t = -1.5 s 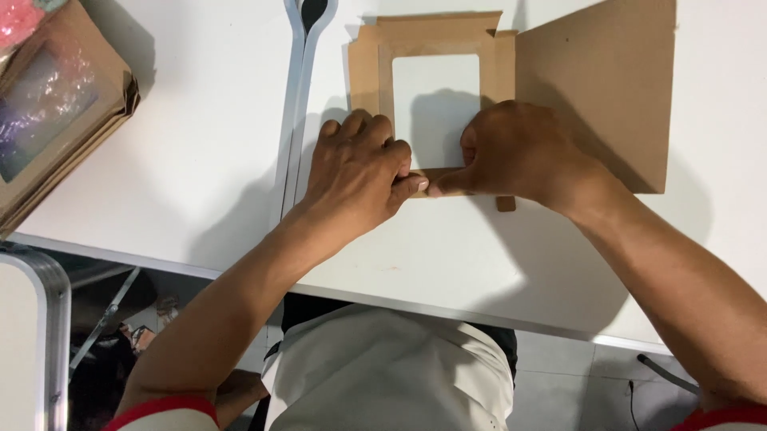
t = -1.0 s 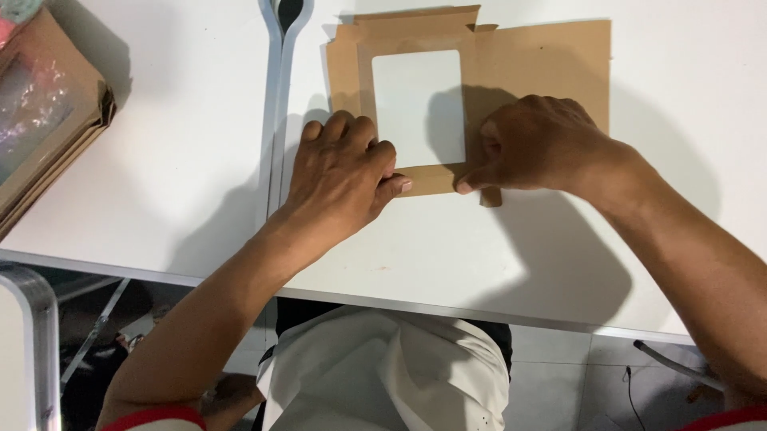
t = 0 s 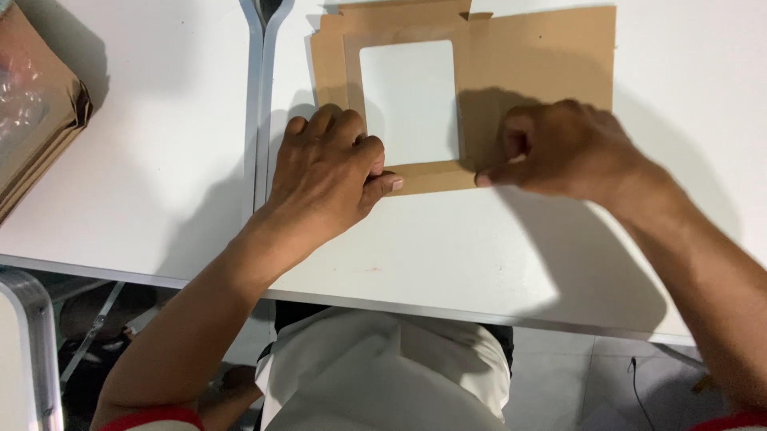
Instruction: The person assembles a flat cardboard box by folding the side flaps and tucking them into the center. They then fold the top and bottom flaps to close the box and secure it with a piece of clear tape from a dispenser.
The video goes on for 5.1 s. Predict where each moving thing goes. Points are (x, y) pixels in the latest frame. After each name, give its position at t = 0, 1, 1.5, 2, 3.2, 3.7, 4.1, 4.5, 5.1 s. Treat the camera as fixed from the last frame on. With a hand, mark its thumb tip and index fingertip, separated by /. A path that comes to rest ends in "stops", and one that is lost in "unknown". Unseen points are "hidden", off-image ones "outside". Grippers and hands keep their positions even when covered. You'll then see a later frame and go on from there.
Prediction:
brown cardboard box with window: (465, 96) (467, 104) (468, 101) (466, 98) (442, 110) (446, 116) (442, 114) (439, 117) (440, 120)
left hand: (397, 179)/(366, 169) (348, 203)/(347, 197) (353, 189)/(345, 191) (344, 197)/(337, 184) (405, 242)/(389, 200) (408, 248)/(380, 246) (402, 241)/(391, 220) (397, 242)/(377, 204) (364, 245)/(354, 215)
right hand: (483, 184)/(519, 169) (498, 182)/(526, 177) (455, 189)/(522, 179) (457, 190)/(520, 175) (509, 267)/(486, 218) (485, 246)/(473, 234) (475, 241)/(487, 237) (425, 245)/(467, 233) (422, 249)/(493, 237)

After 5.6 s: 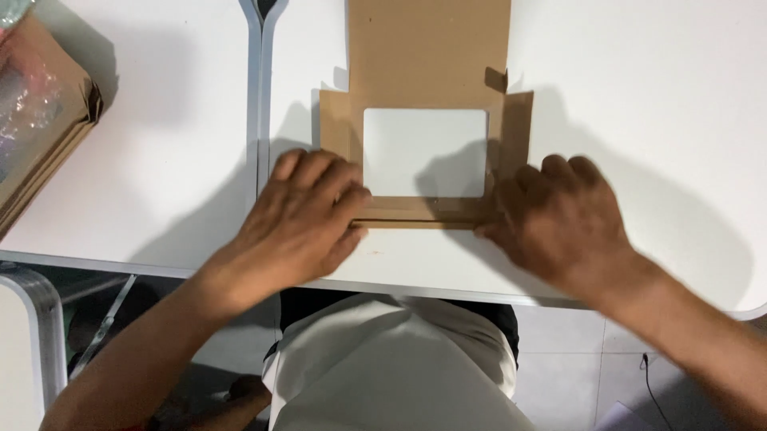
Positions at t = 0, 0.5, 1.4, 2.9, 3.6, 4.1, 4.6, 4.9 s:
brown cardboard box with window: (427, 101) (426, 102) (431, 96) (430, 99) (405, 94) (451, 128) (378, 159) (346, 119)
left hand: (364, 228)/(359, 198) (362, 207)/(358, 221) (381, 193)/(375, 191) (340, 199)/(374, 193) (342, 211)/(351, 208) (422, 210)/(434, 200) (403, 252)/(403, 243) (344, 216)/(359, 204)
right hand: (478, 228)/(519, 201) (496, 209)/(484, 207) (458, 201)/(440, 202) (500, 209)/(548, 213) (496, 193)/(497, 195) (580, 182)/(584, 176) (522, 120)/(524, 119) (490, 100)/(503, 113)

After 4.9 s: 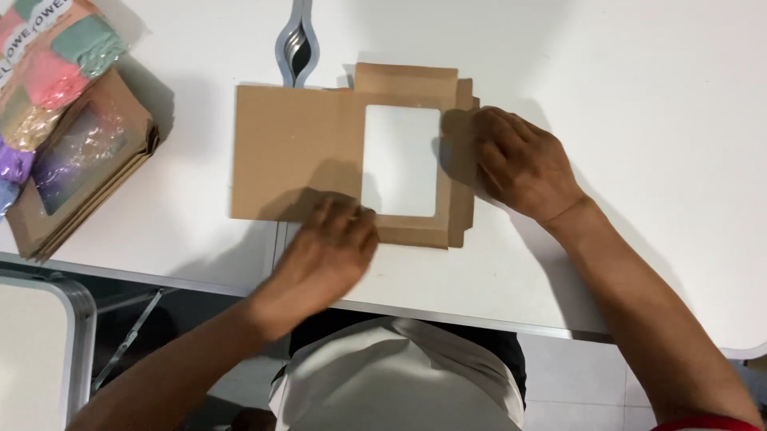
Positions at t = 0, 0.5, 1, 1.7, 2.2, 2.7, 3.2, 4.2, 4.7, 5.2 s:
left hand: (352, 241)/(366, 231) (394, 234)/(388, 225) (400, 235)/(388, 228) (393, 236)/(390, 234) (379, 230)/(374, 223) (366, 234)/(359, 224) (355, 233)/(356, 222) (371, 212)/(362, 191) (376, 215)/(362, 191) (374, 229)/(358, 194)
right hand: (483, 143)/(493, 154) (456, 237)/(459, 215) (463, 208)/(465, 195) (484, 216)/(490, 207) (429, 246)/(426, 235) (391, 264)/(392, 237) (447, 256)/(458, 232) (401, 206)/(436, 204) (391, 220)/(451, 197) (435, 221)/(464, 197)

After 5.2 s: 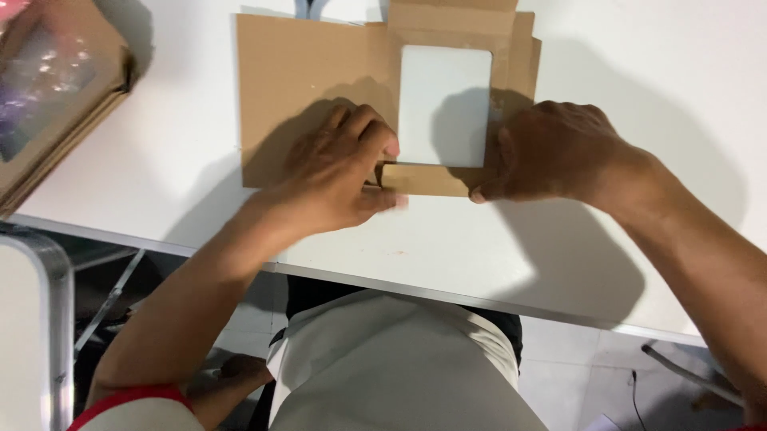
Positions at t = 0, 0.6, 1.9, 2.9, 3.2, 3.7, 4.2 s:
brown cardboard box with window: (389, 102) (393, 100) (382, 92) (521, 100) (517, 93) (482, 89) (481, 88)
left hand: (401, 202)/(384, 161) (370, 184)/(368, 169) (367, 63)/(368, 34) (431, 188)/(428, 183) (460, 243)/(465, 203) (417, 213)/(411, 175) (387, 212)/(394, 171)
right hand: (474, 199)/(507, 174) (497, 202)/(529, 190) (488, 196)/(489, 172) (612, 207)/(609, 190) (533, 223)/(557, 189) (538, 221)/(544, 201) (533, 238)/(532, 217)

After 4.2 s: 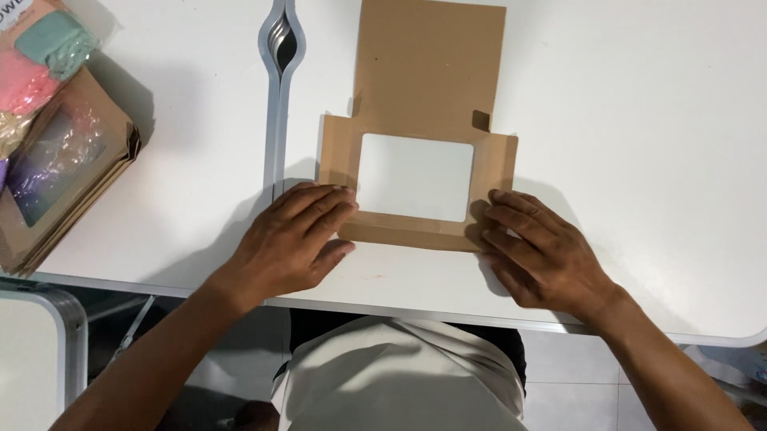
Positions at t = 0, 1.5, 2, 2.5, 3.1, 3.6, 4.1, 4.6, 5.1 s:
brown cardboard box with window: (419, 129) (424, 132) (422, 135) (422, 135) (425, 130) (428, 129) (422, 131) (408, 140) (403, 197)
left hand: (354, 242)/(356, 206) (348, 233)/(349, 225) (351, 244)/(352, 221) (362, 231)/(350, 217) (355, 230)/(356, 210) (356, 232)/(353, 201) (345, 228)/(317, 231) (346, 215)/(345, 197) (477, 319)/(476, 310)
right hand: (485, 252)/(481, 233) (466, 254)/(466, 241) (466, 264)/(447, 233) (469, 253)/(465, 242) (464, 246)/(461, 238) (473, 241)/(465, 234) (477, 247)/(473, 248) (520, 232)/(546, 195) (497, 246)/(511, 201)

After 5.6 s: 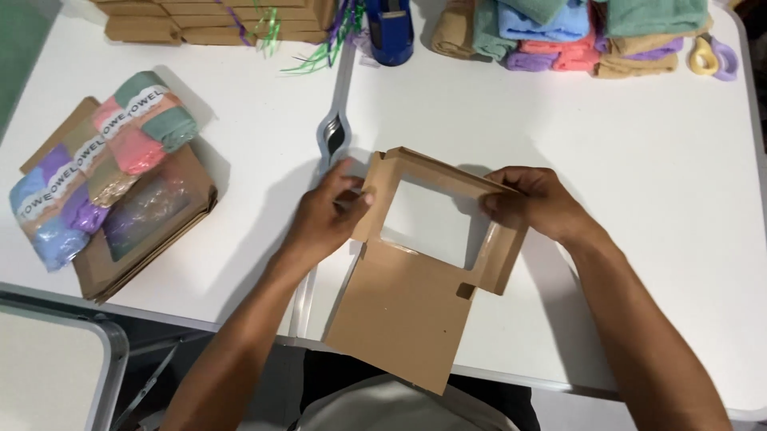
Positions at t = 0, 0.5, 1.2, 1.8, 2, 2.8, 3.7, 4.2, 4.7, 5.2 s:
brown cardboard box with window: (422, 261) (434, 267) (436, 263) (427, 253) (430, 251) (433, 252) (431, 251) (424, 214) stops
left hand: (371, 200)/(347, 161) (369, 203)/(368, 169) (370, 189)/(379, 172) (356, 171)/(369, 163) (374, 185)/(371, 165) (383, 312)/(385, 296) (389, 324)/(390, 289) (372, 254)/(352, 219) (371, 265)/(367, 250) (370, 262)/(370, 265)
right hand: (485, 209)/(477, 194) (404, 178)/(394, 174) (393, 173)/(383, 177) (378, 292)/(382, 259) (370, 275)/(382, 265) (515, 270)/(496, 265) (501, 253)/(492, 241) (492, 246)/(496, 233) (501, 247)/(502, 228) (493, 258)/(491, 247)

